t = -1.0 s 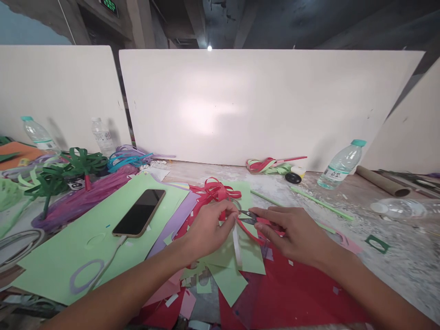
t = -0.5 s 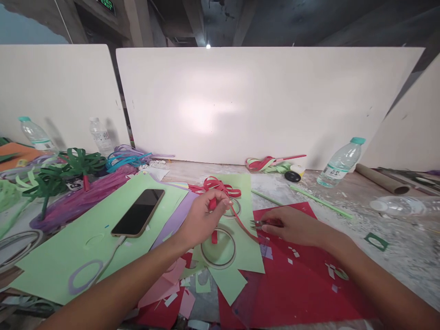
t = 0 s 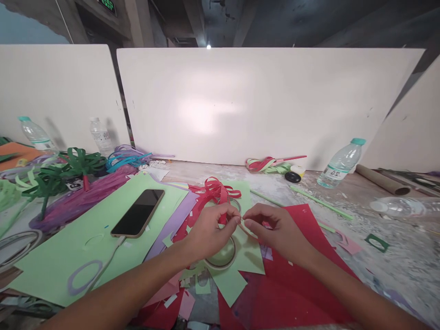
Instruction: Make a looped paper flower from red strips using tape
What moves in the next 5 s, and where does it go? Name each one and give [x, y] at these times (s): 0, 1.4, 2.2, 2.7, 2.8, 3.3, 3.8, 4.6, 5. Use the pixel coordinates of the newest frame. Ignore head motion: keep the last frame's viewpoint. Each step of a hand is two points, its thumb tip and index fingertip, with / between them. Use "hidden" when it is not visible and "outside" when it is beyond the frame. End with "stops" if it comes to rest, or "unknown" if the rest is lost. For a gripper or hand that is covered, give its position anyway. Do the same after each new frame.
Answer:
left hand: [238, 217]/[239, 224] [231, 237]/[241, 243] [243, 221]/[241, 233] [237, 213]/[238, 224] [236, 213]/[237, 226] [237, 217]/[229, 231] [238, 218]/[232, 233] [237, 220]/[239, 231] [237, 218]/[239, 225]
right hand: [244, 219]/[243, 226] [240, 209]/[243, 200] [251, 198]/[258, 192] [240, 214]/[242, 225] stops

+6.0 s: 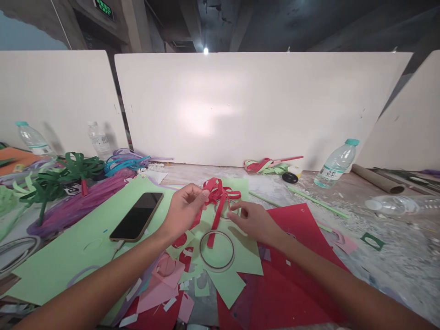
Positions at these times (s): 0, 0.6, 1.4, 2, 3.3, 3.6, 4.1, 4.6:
white tape roll: [217, 250] [217, 250] [217, 250] [216, 249] [232, 217] [231, 217] [232, 215] [236, 206]
small thread snips: [260, 230] [260, 230] [260, 230] [261, 217] [256, 229] [260, 220] [259, 222] [260, 217]
left hand: [208, 190]/[204, 201] [191, 196]/[190, 195] [227, 204]/[235, 202] [221, 238]/[219, 237] unknown
right hand: [229, 212]/[232, 216] [222, 195]/[228, 201] [225, 178]/[229, 189] [259, 224]/[268, 223] [234, 237]/[247, 242] [237, 228]/[236, 225] [237, 225]/[237, 231] [237, 216]/[241, 225]

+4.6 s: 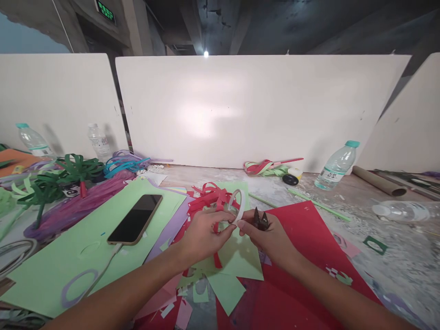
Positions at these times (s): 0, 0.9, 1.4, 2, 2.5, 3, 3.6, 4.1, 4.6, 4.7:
white tape roll: [236, 209] [241, 239] [238, 242] [233, 241] [231, 245] [231, 247] [231, 245] [235, 244] stops
small thread snips: [261, 221] [255, 232] [252, 234] [250, 232] [249, 235] [250, 230] [250, 225] [249, 228] stops
left hand: [234, 225]/[238, 223] [237, 229]/[241, 227] [236, 229]/[240, 228] [231, 219]/[235, 225] [233, 223]/[235, 226] [232, 218]/[233, 224] [233, 216]/[234, 223] [234, 219]/[236, 224] stops
right hand: [237, 220]/[241, 228] [238, 242]/[253, 252] [235, 244]/[247, 256] [232, 237]/[241, 244] [231, 243]/[241, 250] [253, 219]/[249, 231] [248, 229]/[241, 225] stops

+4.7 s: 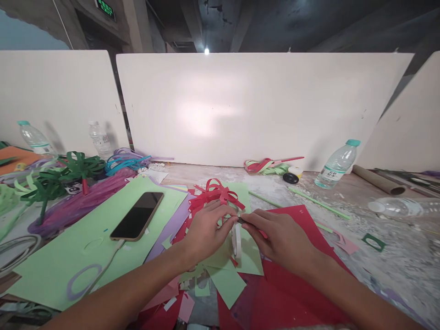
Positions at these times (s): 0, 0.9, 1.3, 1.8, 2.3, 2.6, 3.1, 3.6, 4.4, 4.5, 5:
white tape roll: [237, 242] [237, 242] [238, 243] [257, 257] stops
small thread snips: [247, 223] [251, 220] [257, 226] [261, 228] [266, 231] stops
left hand: [236, 217]/[238, 222] [233, 215]/[236, 219] [237, 214]/[237, 224] [244, 224]/[242, 235] [245, 226]/[244, 236] [233, 216]/[243, 213] [235, 238]/[244, 241] [240, 229]/[241, 233] [233, 212]/[236, 214] [233, 212]/[237, 213] [232, 216]/[240, 216]
right hand: [246, 226]/[240, 224] [247, 224]/[240, 213] [255, 226]/[257, 233] [253, 228]/[241, 228] [250, 234]/[243, 235] [249, 218]/[250, 220] [244, 211]/[245, 204] [252, 203]/[261, 196] [242, 214]/[244, 220] [238, 218]/[239, 227] [238, 217]/[237, 225]

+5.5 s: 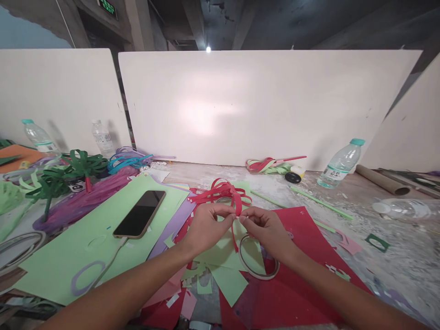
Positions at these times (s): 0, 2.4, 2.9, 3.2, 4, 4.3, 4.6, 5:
red looped paper flower: [222, 194] [222, 191] [223, 189] [224, 190] [217, 189] [213, 193] stops
white tape roll: [259, 256] [259, 256] [259, 256] [259, 256] [259, 256] [259, 256] [259, 256] [255, 227]
left hand: [235, 216]/[241, 215] [226, 213]/[232, 219] [216, 204]/[228, 208] [217, 201]/[230, 203] [235, 203]/[239, 207] [239, 216]/[251, 222] [236, 203]/[243, 202] [242, 217]/[244, 203]

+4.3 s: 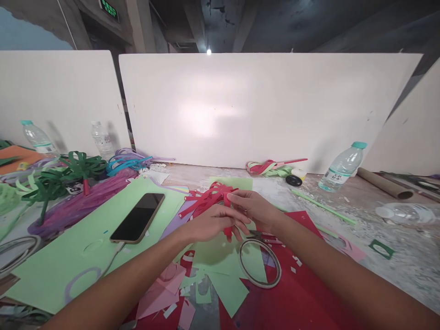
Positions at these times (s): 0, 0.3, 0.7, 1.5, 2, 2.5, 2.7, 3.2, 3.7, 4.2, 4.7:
white tape roll: [261, 262] [260, 263] [256, 232] [254, 220] [251, 219] [248, 215] [247, 213] [243, 213] [245, 237] [240, 242] [237, 243]
left hand: [239, 221]/[251, 227] [236, 207]/[244, 207] [243, 222]/[245, 207] [251, 236]/[253, 237] [249, 235]/[253, 237] [246, 234]/[250, 234] [246, 230]/[250, 231] [231, 207]/[237, 202] [236, 229]/[242, 226] [236, 221]/[241, 224] [234, 218]/[240, 221]
right hand: [227, 195]/[233, 211] [254, 239]/[250, 239] [252, 214]/[249, 217] [263, 210]/[260, 211] [260, 206]/[263, 209] [249, 213]/[252, 213] [247, 218]/[248, 217] [248, 218]/[246, 226] [246, 240]/[250, 258] [240, 251]/[240, 264] [264, 240]/[267, 237]

